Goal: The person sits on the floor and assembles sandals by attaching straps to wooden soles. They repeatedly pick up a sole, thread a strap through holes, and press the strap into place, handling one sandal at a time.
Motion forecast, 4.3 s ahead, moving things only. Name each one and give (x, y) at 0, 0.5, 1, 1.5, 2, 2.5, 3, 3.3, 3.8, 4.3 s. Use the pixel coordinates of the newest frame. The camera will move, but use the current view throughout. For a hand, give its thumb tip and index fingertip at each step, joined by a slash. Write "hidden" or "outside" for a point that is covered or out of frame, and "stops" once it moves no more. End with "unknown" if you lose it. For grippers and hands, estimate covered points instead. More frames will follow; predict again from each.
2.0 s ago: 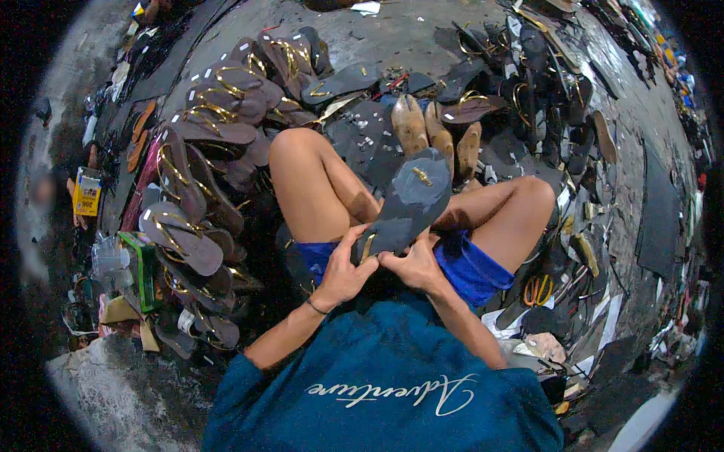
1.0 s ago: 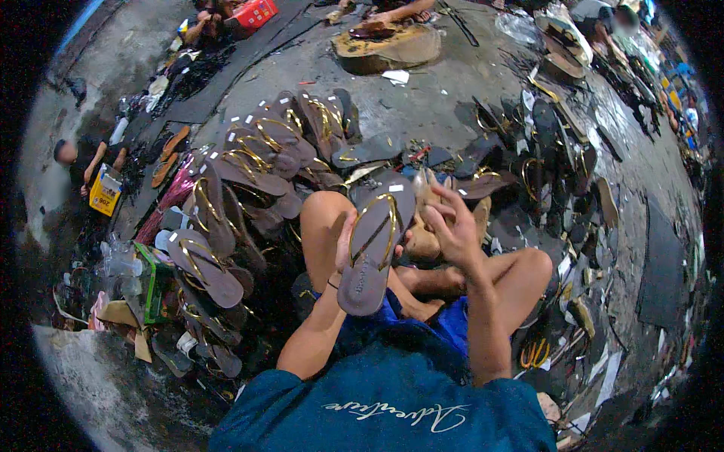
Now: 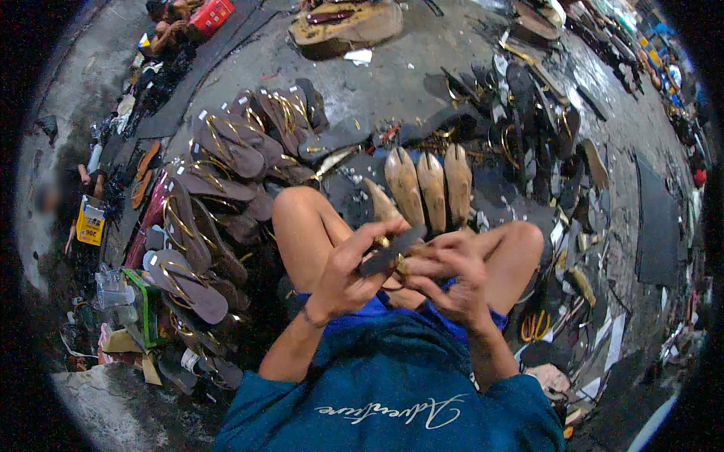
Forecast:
brown sandal with gold straps: (390, 250) (377, 325) (364, 311) (362, 284) (342, 238) (338, 265) (372, 247) (345, 253) (397, 312) (413, 308)
wooden shoe last: (432, 190) (432, 190) (432, 190) (431, 181) (423, 251) (347, 261) (377, 238) (359, 251) (372, 324) (380, 327)
left hand: (391, 267)/(393, 220) (380, 341)/(386, 314) (361, 321)/(360, 301) (375, 298)/(385, 268) (342, 225)/(357, 216) (312, 250)/(361, 236) (375, 265)/(375, 226) (330, 256)/(363, 234) (306, 391)/(365, 298) (333, 403)/(366, 315)
right hand: (410, 278)/(425, 251) (417, 342)/(395, 313) (393, 321)/(381, 292) (424, 201)/(443, 187) (451, 262)/(441, 247) (357, 291)/(369, 261) (388, 285)/(402, 250) (383, 329)/(414, 264) (409, 330)/(391, 319) (413, 348)/(383, 347)

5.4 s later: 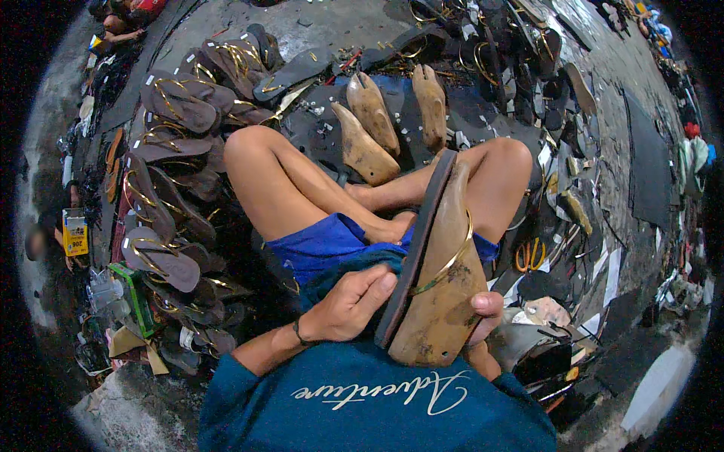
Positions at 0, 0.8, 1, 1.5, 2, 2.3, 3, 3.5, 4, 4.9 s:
brown sandal with gold straps: (416, 251) (405, 181) (375, 195) (374, 183) (179, 136) (155, 125) stops
brown sandal with gold straps: (405, 47) (405, 47) (405, 47) (405, 47) (405, 47) (405, 47) (356, 136) (354, 237) (359, 216) (319, 207)
wooden shoe last: (443, 277) (427, 223) (390, 221) (391, 220) (370, 145) (402, 100) (401, 105) (401, 105) (407, 106) (316, 202)
left hand: (393, 282)/(389, 295) (350, 245)/(358, 209) (346, 245)/(341, 212) (339, 236)/(340, 211) (145, 115)/(177, 89) (182, 113)/(172, 106) (346, 127)/(334, 90) (342, 258)/(349, 235) (363, 231)/(367, 199) (281, 203)/(334, 183)
right hand: (488, 300)/(428, 257) (405, 254)/(418, 188) (353, 242)/(379, 197) (363, 240)/(402, 186) (389, 168)/(400, 130) (397, 97)/(412, 80) (396, 179)/(413, 157) (392, 260)/(378, 235) (406, 127)/(422, 113) (326, 239)/(337, 197)

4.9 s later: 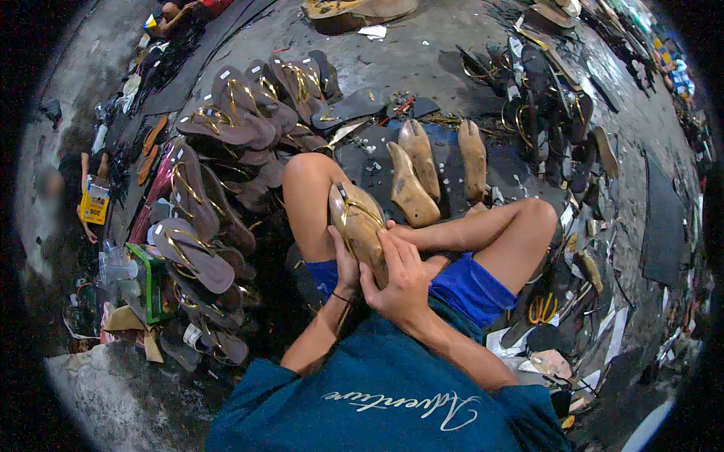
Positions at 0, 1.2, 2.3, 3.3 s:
brown sandal with gold straps: (356, 235) (388, 225) (427, 215) (490, 249)
wooden shoe last: (364, 229) (378, 255) (462, 236) (505, 308)
left hand: (327, 224)/(378, 215) (346, 273)/(367, 226) (448, 277)/(417, 205) (437, 296)/(441, 265)
right hand: (368, 265)/(385, 228) (410, 292)/(406, 263) (458, 322)/(450, 231) (487, 313)/(490, 254)

